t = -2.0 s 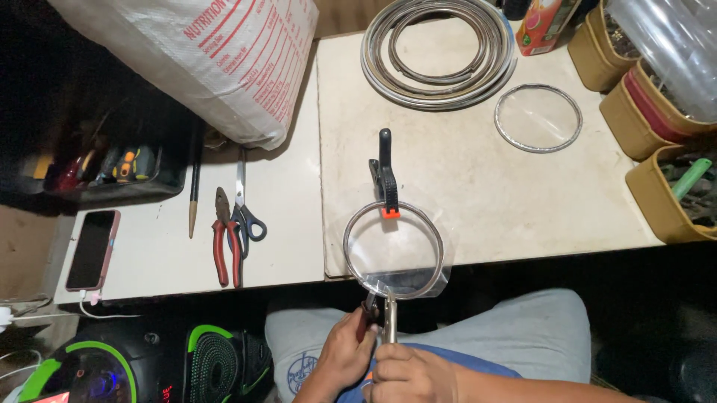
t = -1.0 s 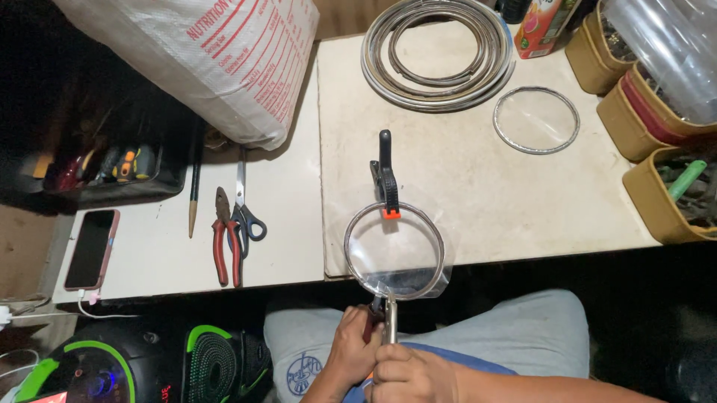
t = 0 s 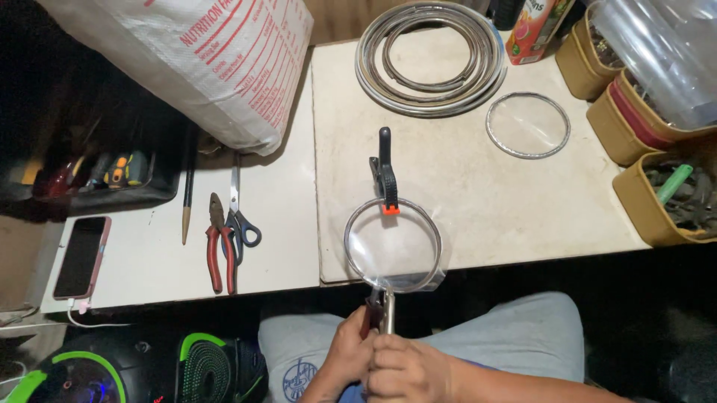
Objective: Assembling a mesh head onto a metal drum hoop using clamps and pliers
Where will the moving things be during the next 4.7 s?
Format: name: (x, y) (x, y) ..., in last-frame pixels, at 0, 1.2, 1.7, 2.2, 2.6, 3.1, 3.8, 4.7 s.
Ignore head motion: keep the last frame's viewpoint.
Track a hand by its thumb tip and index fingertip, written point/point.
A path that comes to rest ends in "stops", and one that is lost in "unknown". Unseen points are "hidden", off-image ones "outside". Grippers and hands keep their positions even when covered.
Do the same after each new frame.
metal hoop with clear film and spring clamp: (392, 244) (393, 224) (394, 220) (394, 221) (385, 217) (383, 217) (377, 236) (404, 231)
silver locking pliers: (387, 319) (379, 302) (390, 325) (331, 346) (319, 345) (318, 344) (318, 345) (336, 332)
maroon-handled slip-joint pliers: (371, 313) (299, 240) stops
left hand: (374, 330)/(371, 331) (376, 311)/(390, 319) (394, 327)/(395, 331) (307, 369)/(359, 335) (299, 388)/(337, 339) (302, 384)/(332, 339) (300, 380)/(333, 338) (353, 365)/(361, 338)
right hand: (367, 385)/(370, 385) (369, 356)/(354, 347) (422, 324)/(417, 310) (424, 239)/(431, 256) (416, 234)/(427, 230) (412, 242)/(416, 226) (406, 249)/(406, 240) (440, 253)/(438, 237)

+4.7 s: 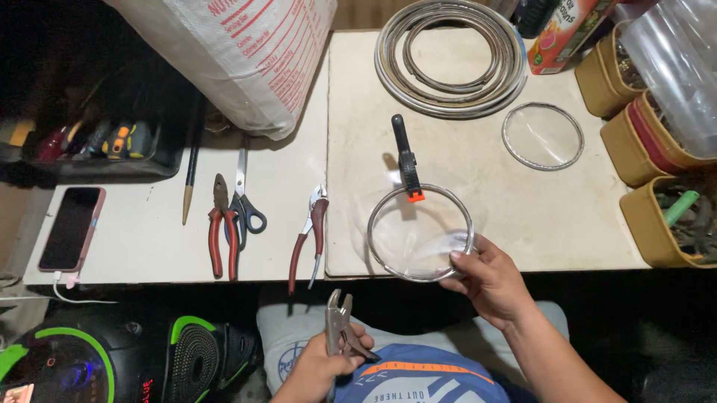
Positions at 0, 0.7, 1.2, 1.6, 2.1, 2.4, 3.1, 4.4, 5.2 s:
metal hoop with clear film and spring clamp: (420, 232) (401, 225) (400, 223) (411, 225) (448, 236) (449, 234) stops
silver locking pliers: (339, 327) (331, 340) (331, 335) (330, 334) (330, 326) (361, 323) (414, 327) (427, 321) (426, 318)
left hand: (356, 362)/(364, 335) (346, 331)/(355, 334) (349, 333)/(355, 333) (345, 329)/(355, 329) (333, 323)/(349, 327) (349, 333)/(382, 329) (412, 382)/(420, 340) (427, 368)/(429, 349) (424, 364)/(425, 353)
right hand: (454, 257)/(452, 240) (388, 219)/(405, 228) (386, 215)/(400, 222) (409, 226)/(412, 222) (491, 261)/(477, 253) (456, 295)/(472, 260) (445, 268)/(453, 268) (441, 264)/(450, 263) (442, 264)/(448, 262)

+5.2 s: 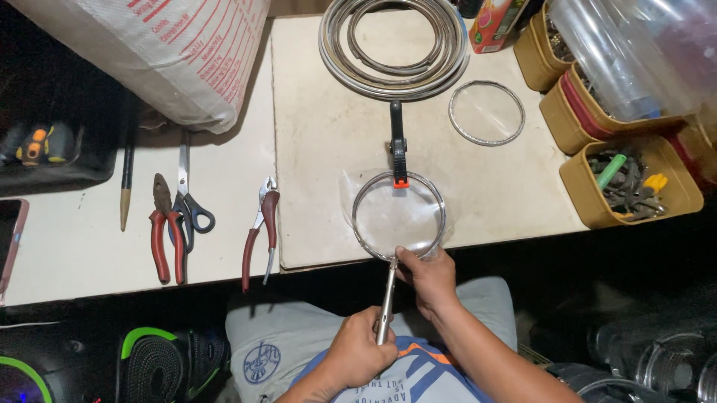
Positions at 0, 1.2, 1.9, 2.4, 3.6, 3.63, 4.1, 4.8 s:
metal hoop with clear film and spring clamp: (399, 216) (385, 213) (391, 207) (393, 215) (398, 222) (398, 223) (395, 227) (393, 229)
silver locking pliers: (387, 303) (372, 299) (380, 282) (382, 297) (391, 308) (391, 308) (387, 315) (385, 317)
maroon-handled slip-joint pliers: (264, 225) (264, 225) (264, 225) (268, 219) (352, 301) stops
left hand: (386, 348)/(387, 337) (377, 335)/(380, 325) (386, 307)/(380, 325) (296, 253)/(256, 231) (347, 330)/(370, 307) (348, 329)/(371, 306) (352, 318)/(374, 300) (345, 322)/(361, 324)
right hand: (400, 248)/(406, 246) (398, 316)/(397, 297) (367, 356)/(341, 353) (353, 383)/(361, 379) (382, 377)/(362, 381) (378, 379)/(359, 383) (369, 385)/(371, 388) (365, 384)/(366, 392)

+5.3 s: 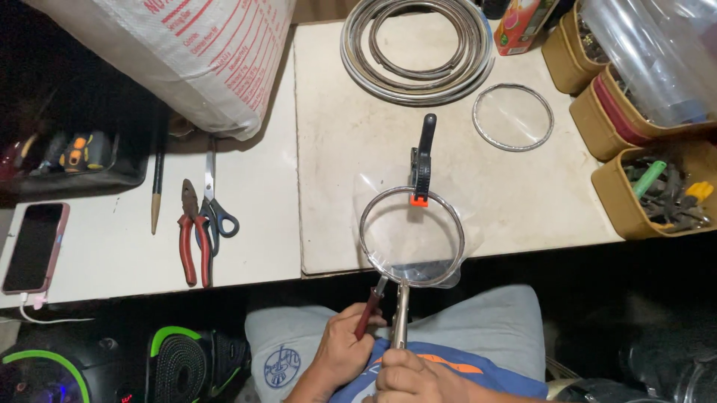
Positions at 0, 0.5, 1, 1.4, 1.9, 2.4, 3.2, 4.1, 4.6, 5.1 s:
silver locking pliers: (400, 322) (398, 322) (401, 321) (402, 319) (398, 320) (397, 320) (402, 326) (393, 313) stops
maroon-handled slip-joint pliers: (369, 310) (372, 310) (373, 315) (377, 317) (363, 316) (363, 305) (369, 308) (360, 300) (362, 305) (349, 305)
left hand: (363, 336)/(385, 323) (365, 334)/(388, 318) (364, 339)/(382, 338) (368, 347)/(390, 334) (356, 346)/(375, 334) (353, 330)/(373, 318) (363, 324)/(370, 316) (353, 323)/(354, 323) (358, 326)/(350, 339) (344, 337)/(349, 334)
right hand: (372, 398)/(374, 400) (376, 394)/(371, 399) (379, 393)/(379, 398) (382, 388)/(382, 393) (385, 389)/(380, 395) (377, 395)/(365, 395) (393, 396)/outside (368, 401)/(366, 391) (366, 399)/(373, 398) (361, 391)/(374, 396)

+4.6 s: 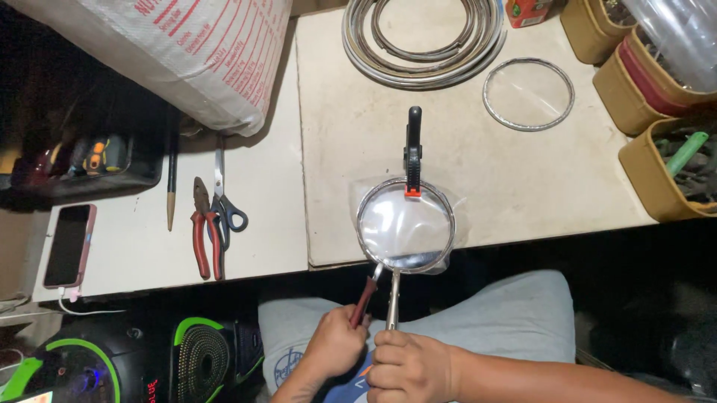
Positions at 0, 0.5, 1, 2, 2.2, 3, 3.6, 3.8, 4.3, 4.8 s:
metal hoop with clear film and spring clamp: (406, 225) (403, 223) (404, 222) (399, 235) (398, 236) (399, 237) (395, 234) (393, 223) (395, 203) (394, 199)
silver locking pliers: (393, 307) (389, 305) (390, 305) (397, 322) (395, 322) (395, 324) (391, 319) (387, 304) (391, 284) (380, 278)
maroon-handled slip-joint pliers: (364, 298) (352, 298) (360, 297) (360, 303) (360, 305) (358, 306) (359, 306) (346, 297) (311, 222) (310, 209)
left hand: (367, 319)/(359, 331) (352, 330)/(357, 327) (354, 331)/(360, 326) (354, 323)/(371, 305) (355, 324)/(372, 308) (354, 326)/(360, 320) (359, 323)/(369, 317) (344, 323)/(347, 314) (317, 256)/(302, 229) (390, 305)/(390, 304)
right hand: (366, 392)/(374, 391) (360, 384)/(375, 389) (361, 389)/(375, 389) (392, 398)/(395, 398) (389, 399)/(392, 399) (387, 400)/outside (381, 393)/(385, 397) (362, 389)/(370, 386) (371, 347)/(374, 349) (368, 359)/(346, 345)

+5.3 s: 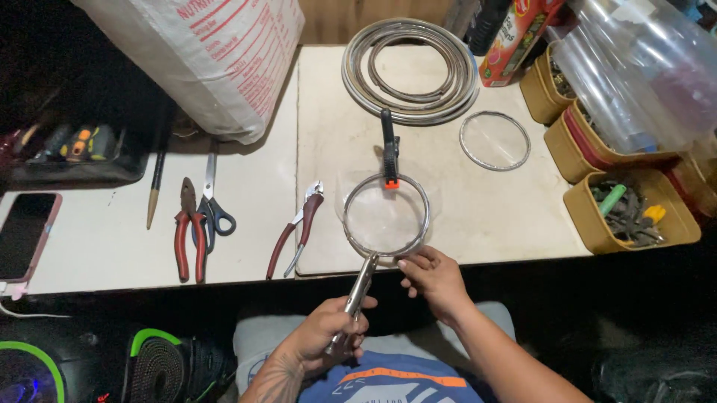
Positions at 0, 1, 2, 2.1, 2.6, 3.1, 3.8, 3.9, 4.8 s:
silver locking pliers: (355, 300) (368, 323) (381, 312) stops
left hand: (359, 328)/(374, 308) (382, 363)/(382, 310) (384, 352)/(394, 310) (384, 351)/(394, 310) (388, 350)/(397, 320) (386, 348)/(397, 319) (388, 339)/(396, 321) (388, 341)/(394, 322) (390, 338)/(394, 328)
right hand: (399, 264)/(403, 255) (387, 260)/(394, 263) (394, 247)/(400, 262) (394, 247)/(400, 261) (394, 245)/(396, 264) (394, 246)/(396, 266) (394, 246)/(396, 268) (394, 247)/(397, 268) (399, 265)/(401, 275)

